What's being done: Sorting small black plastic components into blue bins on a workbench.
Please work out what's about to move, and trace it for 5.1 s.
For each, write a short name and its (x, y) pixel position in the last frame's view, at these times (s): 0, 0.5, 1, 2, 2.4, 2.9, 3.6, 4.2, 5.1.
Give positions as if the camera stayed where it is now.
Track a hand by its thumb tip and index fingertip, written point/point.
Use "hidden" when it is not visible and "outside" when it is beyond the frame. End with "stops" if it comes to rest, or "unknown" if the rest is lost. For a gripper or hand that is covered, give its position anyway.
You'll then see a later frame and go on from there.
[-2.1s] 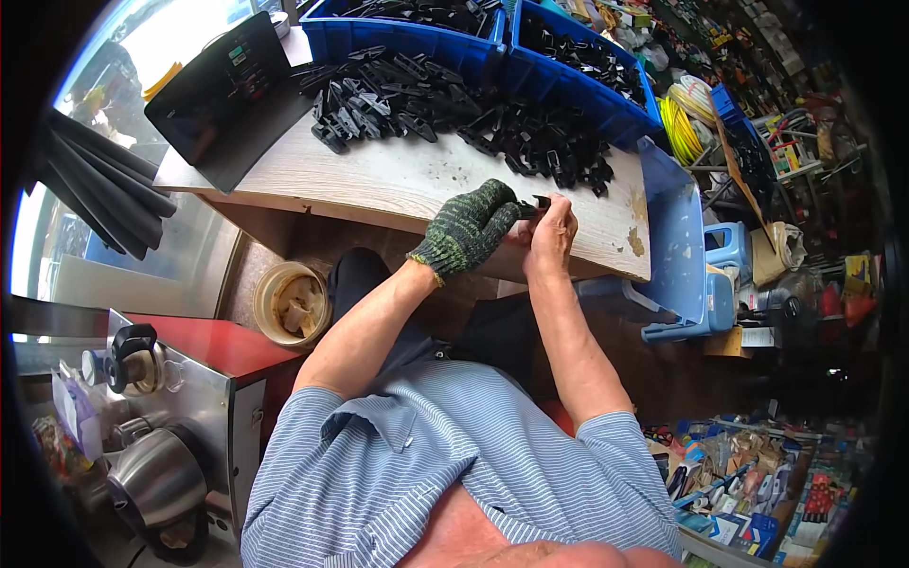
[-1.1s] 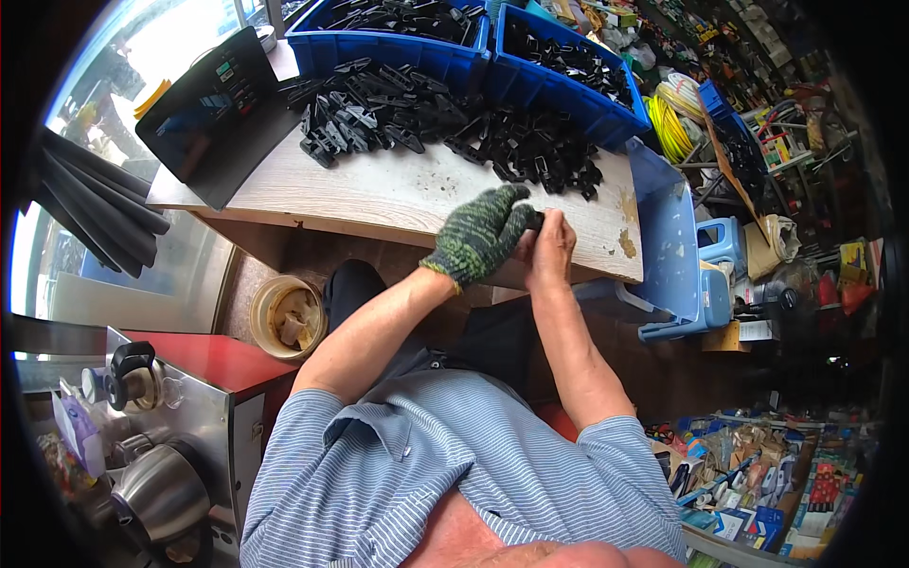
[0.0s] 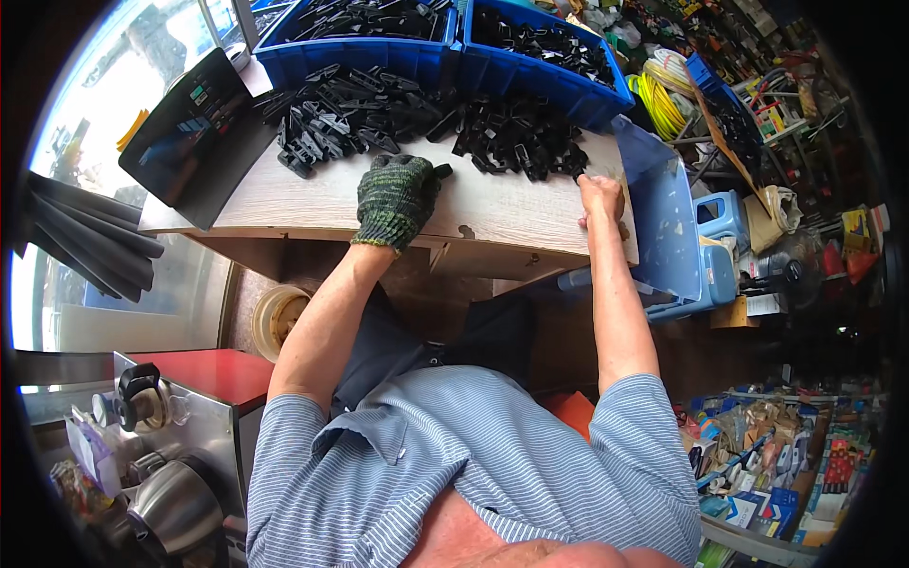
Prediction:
long black plastic clip body: (440, 172) (439, 174) (438, 174) (429, 178) (429, 178) (465, 191) (519, 212) (520, 208) (522, 203)
left hand: (443, 174)/(428, 174) (434, 178)/(418, 159) (426, 179)/(420, 166) (527, 198)/(519, 189) (519, 205)/(513, 202) (471, 192)/(459, 172) (505, 206)/(504, 202) (530, 223)/(532, 200) (518, 207)/(513, 199)
right hand: (580, 177)/(582, 184) (578, 172)/(584, 180) (581, 172)/(583, 180) (534, 188)/(532, 197) (535, 175)/(529, 197) (529, 182)/(522, 210) (546, 190)/(532, 206) (543, 198)/(532, 215) (541, 193)/(520, 197)

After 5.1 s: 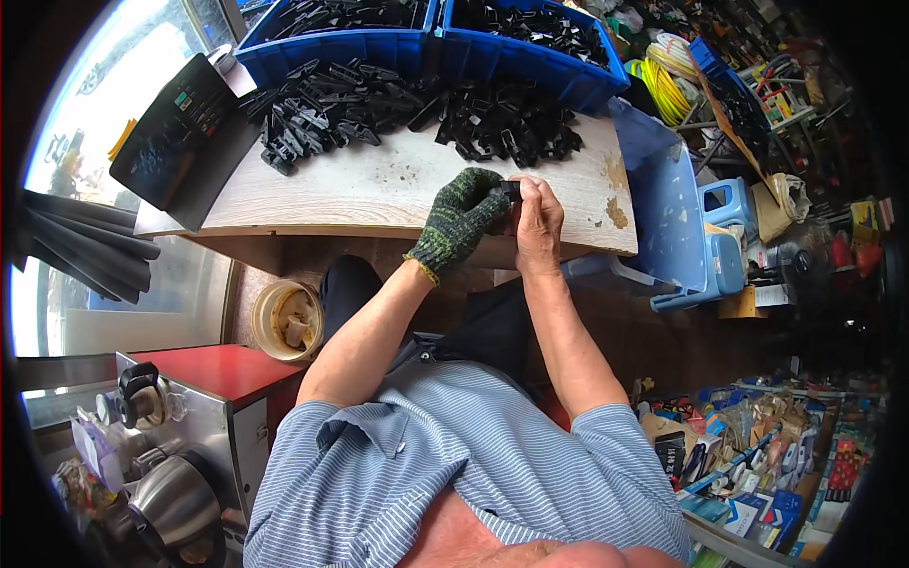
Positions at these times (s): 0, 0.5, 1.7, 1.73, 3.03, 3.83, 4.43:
long black plastic clip body: (510, 190) (533, 192) hidden hidden hidden hidden hidden
small black U-shaped spring clip: (517, 189) (547, 188) hidden hidden hidden hidden hidden
small black U-shaped spring clip: hidden hidden (509, 164) (507, 167) (530, 183) (532, 184) hidden
long black plastic clip body: hidden hidden hidden hidden (389, 165) (519, 195) hidden
left hand: (506, 195)/(501, 187) (466, 177)/(466, 157) (508, 183)/(505, 153) (510, 184)/(507, 155) (387, 176)/(380, 168) (509, 186)/(503, 186) (533, 203)/(530, 193)
right hand: (530, 180)/(509, 185) (561, 173)/(548, 199) (510, 168)/(502, 177) (509, 168)/(501, 177) (543, 170)/(529, 189) (544, 175)/(528, 187) (539, 179)/(526, 189)

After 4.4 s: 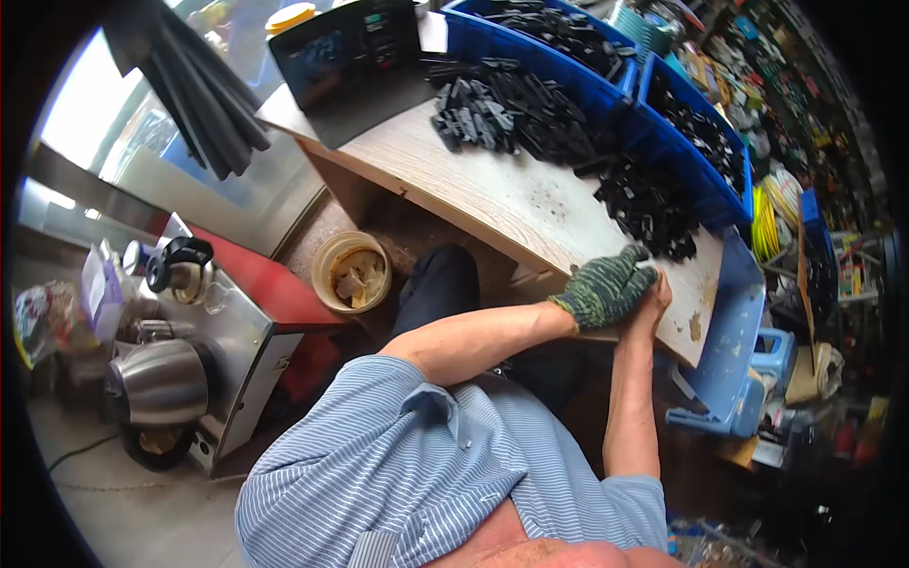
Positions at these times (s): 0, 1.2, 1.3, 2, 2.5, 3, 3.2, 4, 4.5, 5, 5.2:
long black plastic clip body: (592, 166) (592, 166) (592, 166) (592, 166) (592, 166) (592, 166) (592, 166) (592, 166) (598, 180) (592, 192) (601, 224)
left hand: (644, 289)/(644, 278) (599, 215)/(594, 211) (599, 220)/(594, 214) (606, 246)/(612, 239) (612, 250)/(619, 236) (627, 256)/(627, 234) (633, 248)/(627, 226) (628, 250)/(633, 220) (574, 185)/(577, 176) (587, 189)/(569, 185) (597, 221)/(577, 211)
right hand: (655, 271)/(641, 273) (665, 264)/(659, 274) (658, 259)/(653, 268) (631, 236)/(626, 243) (630, 237)/(623, 246) (640, 244)/(633, 248) (642, 246)/(635, 250) (638, 249)/(624, 260) (643, 251)/(630, 266) stops

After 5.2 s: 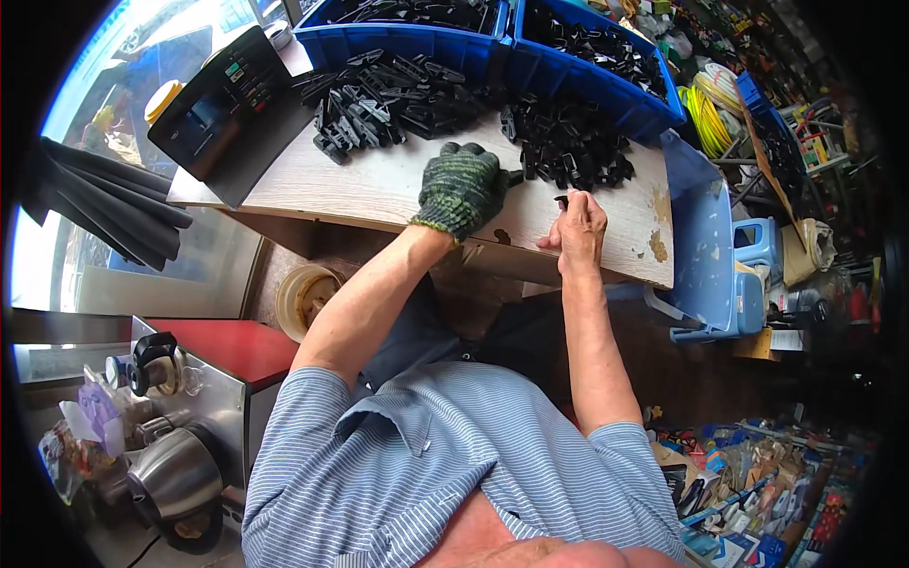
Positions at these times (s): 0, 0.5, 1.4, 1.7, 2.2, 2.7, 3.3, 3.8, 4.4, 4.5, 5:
small black U-shaped spring clip: (561, 200) (571, 201) (575, 207) (568, 207) (632, 211) (680, 217) hidden hidden hidden hidden hidden
long black plastic clip body: (511, 177) (541, 205) (566, 215) (559, 214) (626, 209) (673, 207) hidden hidden hidden hidden hidden
small black U-shaped spring clip: hidden hidden hidden hidden hidden hidden (544, 178) (553, 186) (564, 197) stops
left hand: (507, 176)/(485, 174) (535, 210)/(528, 200) (554, 209)/(556, 191) (544, 201)/(545, 187) (569, 212)/(564, 191) (535, 173)/(538, 156) (541, 167)/(539, 167) (545, 204)/(551, 193) (501, 165)/(509, 151) (498, 176)/(509, 163) (499, 167)/(508, 159)
right hand: (572, 187)/(561, 207) (587, 189)/(568, 203) (590, 199)/(573, 218) (583, 200)/(567, 220) (581, 203)/(577, 225) (693, 210)/(674, 217) (552, 181)/(553, 181) (555, 184)/(551, 199) (575, 186)/(560, 199) stops

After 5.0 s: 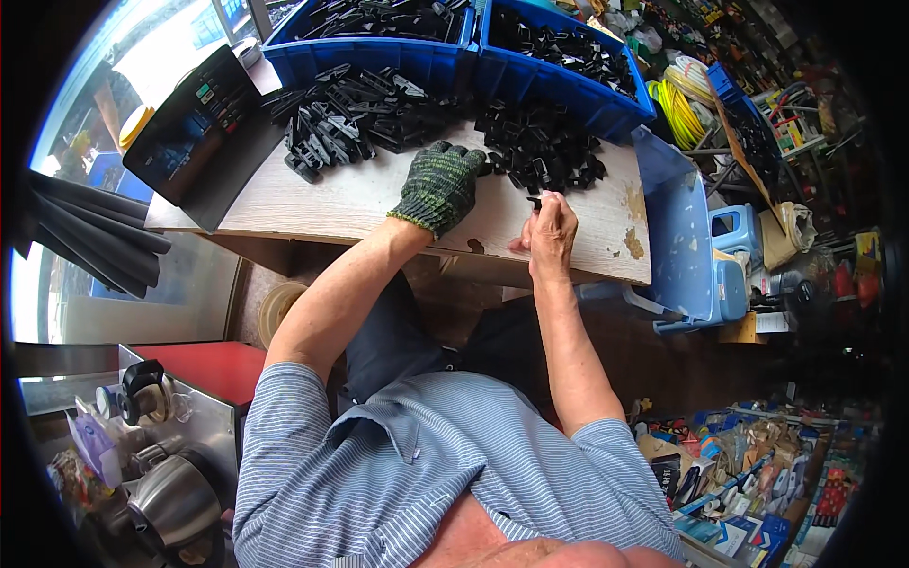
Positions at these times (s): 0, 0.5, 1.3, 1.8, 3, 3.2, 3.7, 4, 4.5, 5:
long black plastic clip body: (483, 168) (499, 184) (528, 216) hidden hidden hidden hidden hidden hidden hidden
small black U-shaped spring clip: hidden hidden hidden hidden (527, 180) (533, 188) (538, 205) stops
long black plastic clip body: hidden hidden hidden hidden hidden hidden hidden hidden (458, 139) (479, 198)
left hand: (471, 175)/(480, 167) (480, 205)/(474, 191) (512, 213)/(511, 206) (538, 211)/(528, 190) (513, 186)/(512, 181) (532, 197)/(528, 181) (536, 222)/(532, 197) (426, 129)/(429, 110) (451, 151)/(454, 137) (459, 212)/(477, 194)
right hand: (544, 193)/(530, 206) (550, 191)/(535, 204) (556, 193)/(535, 203) (550, 204)/(548, 221) (556, 190)/(550, 193) (535, 189)/(530, 191) (547, 195)/(542, 217) stops

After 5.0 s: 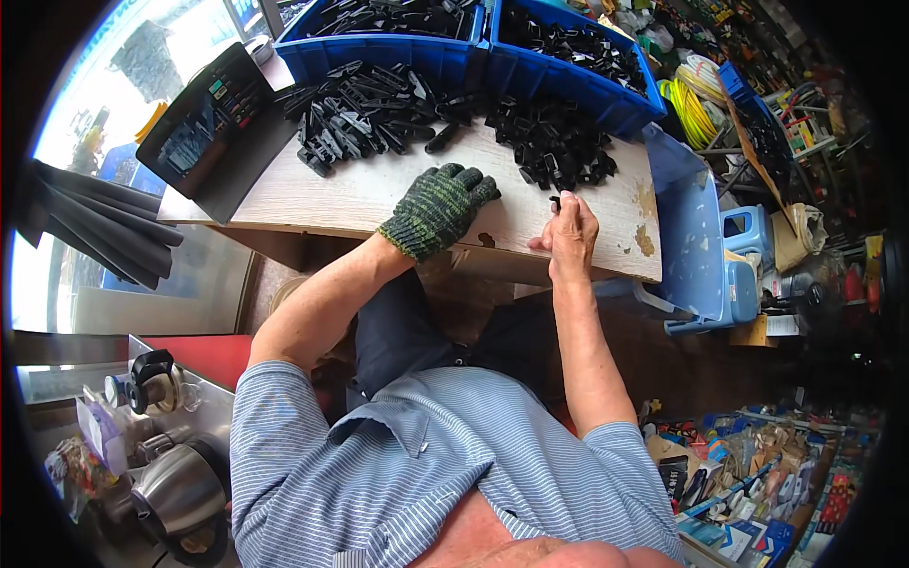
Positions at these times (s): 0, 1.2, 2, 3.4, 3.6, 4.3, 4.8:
long black plastic clip body: (491, 195) (553, 220) hidden (544, 231) (543, 231) stops
left hand: (472, 208)/(490, 190) (541, 217)/(539, 210) (560, 216)/(556, 205) (522, 236)/(524, 230) (538, 223)/(524, 220) (549, 244)/(534, 237) (519, 242)/(521, 231)
right hand: (568, 192)/(553, 211) (579, 200)/(560, 217) (574, 203)/(566, 223) (565, 205)/(555, 221) (557, 201)/(547, 215) (566, 206)/(564, 222) (549, 203)/(543, 215)

